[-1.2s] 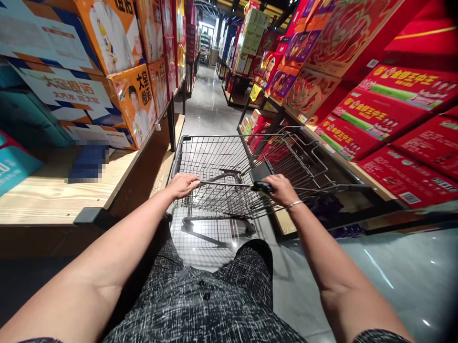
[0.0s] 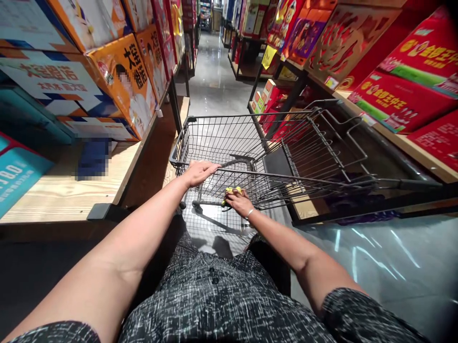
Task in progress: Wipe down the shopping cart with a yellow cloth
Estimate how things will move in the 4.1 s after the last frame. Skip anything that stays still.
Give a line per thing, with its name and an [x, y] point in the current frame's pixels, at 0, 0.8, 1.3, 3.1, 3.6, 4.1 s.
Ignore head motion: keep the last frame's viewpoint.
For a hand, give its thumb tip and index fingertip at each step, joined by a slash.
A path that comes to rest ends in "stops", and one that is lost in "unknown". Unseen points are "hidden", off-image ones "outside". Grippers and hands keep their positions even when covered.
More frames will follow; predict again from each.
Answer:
black wire shopping cart: [256, 162] [259, 163] [256, 166] [252, 162] [243, 160] [243, 159]
yellow and black cloth: [232, 193] [252, 191] [269, 190] [236, 206] [293, 195] hidden
left hand: [216, 166]/[221, 168] [225, 167]/[225, 171] [220, 165]/[214, 173] [215, 163]/[209, 167] [212, 159]/[214, 154] [230, 164]/[228, 168]

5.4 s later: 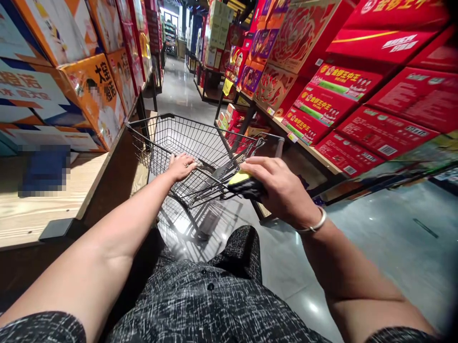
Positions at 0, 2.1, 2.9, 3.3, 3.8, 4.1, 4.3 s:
black wire shopping cart: [199, 164] [185, 160] [184, 155] [196, 150] [195, 150] [197, 148] [196, 143]
yellow and black cloth: [245, 182] [246, 137] [225, 150] [165, 185] [241, 162] [264, 149] hidden
left hand: [197, 165]/[197, 167] [193, 183]/[184, 178] [173, 173]/[174, 158] [175, 176]/[170, 161] [164, 170]/[168, 161] [164, 164]/[164, 149] [173, 162]/[180, 154]
right hand: [249, 184]/[233, 176] [242, 139]/[240, 136] [223, 157]/[226, 150] [169, 220]/[154, 194] [242, 173]/[237, 170] [268, 152]/[262, 147] [235, 154]/[236, 158]

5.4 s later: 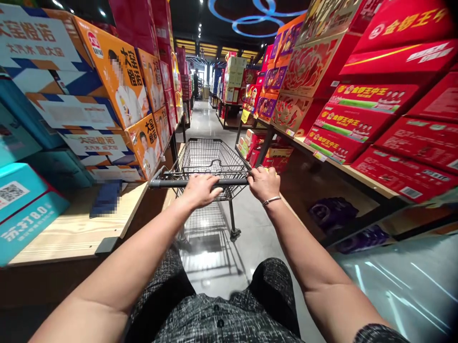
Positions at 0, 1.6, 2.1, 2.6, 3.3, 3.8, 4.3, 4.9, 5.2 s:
black wire shopping cart: [209, 171] [214, 181] [215, 188] [230, 188] [235, 191] [240, 194] [238, 196] [229, 193] [228, 188]
yellow and black cloth: hidden [253, 187] [250, 196] [238, 191] [223, 185] [238, 189] [236, 194] [195, 154] [183, 177]
left hand: [221, 187]/[218, 179] [222, 206]/[210, 201] [211, 188]/[203, 194] [217, 192]/[217, 200] [199, 180]/[190, 183] [197, 177]/[186, 184] [189, 180]/[179, 186] [167, 176]/[161, 185] [167, 176]/[172, 173]
right hand: [249, 175]/[251, 176] [249, 185]/[259, 190] [245, 194]/[249, 198] unknown

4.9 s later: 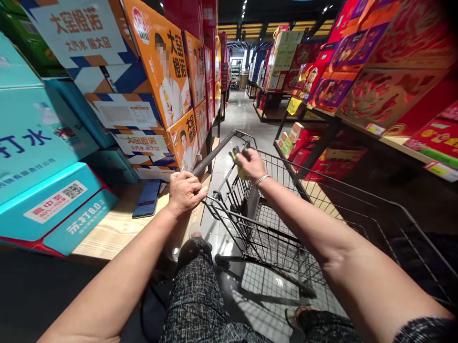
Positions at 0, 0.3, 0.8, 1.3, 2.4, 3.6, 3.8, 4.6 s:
black wire shopping cart: [290, 224] [289, 216] [284, 209] [279, 210] [281, 229] [281, 217] [280, 215] [274, 210]
yellow and black cloth: [240, 159] [225, 190] [252, 156] [252, 220] [274, 238] [238, 170] [245, 206] [277, 166]
left hand: [207, 188]/[199, 196] [207, 188]/[213, 183] [244, 211]/[230, 212] [235, 198]/[225, 198] [223, 174]/[223, 168] [233, 172]/[223, 157] [235, 179]/[222, 155] [236, 182]/[225, 153]
right hand: [235, 156]/[237, 158] [225, 197]/[224, 192] [252, 153]/[252, 151] [238, 214]/[243, 214] [283, 241]/[260, 227] [242, 184]/[235, 177] [248, 214]/[241, 211] [277, 178]/[276, 166]

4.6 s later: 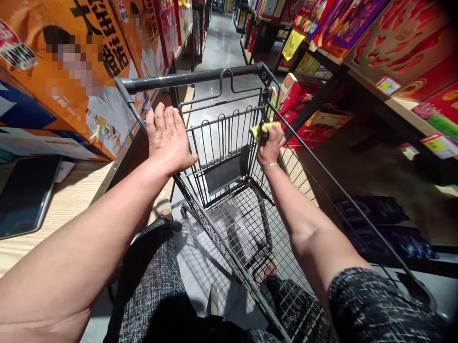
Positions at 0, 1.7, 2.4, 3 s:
black wire shopping cart: [254, 200] [261, 205] [260, 207] [258, 213]
yellow and black cloth: [264, 132] [208, 213] [250, 187] [301, 156]
left hand: [203, 159]/[182, 106] [199, 155]/[175, 108] [210, 153]/[182, 104] [209, 154]/[180, 105]
right hand: [262, 149]/[263, 132] [210, 227]/[206, 219] unknown

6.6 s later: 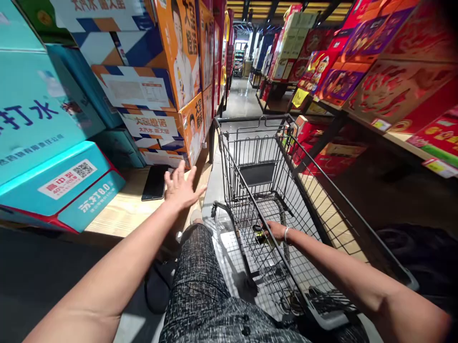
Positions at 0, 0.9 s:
yellow and black cloth: [261, 233] [273, 248]
left hand: [204, 185]/[194, 168] [232, 197]/[222, 176]
right hand: [263, 238]/[260, 232] [267, 246]/[271, 244]

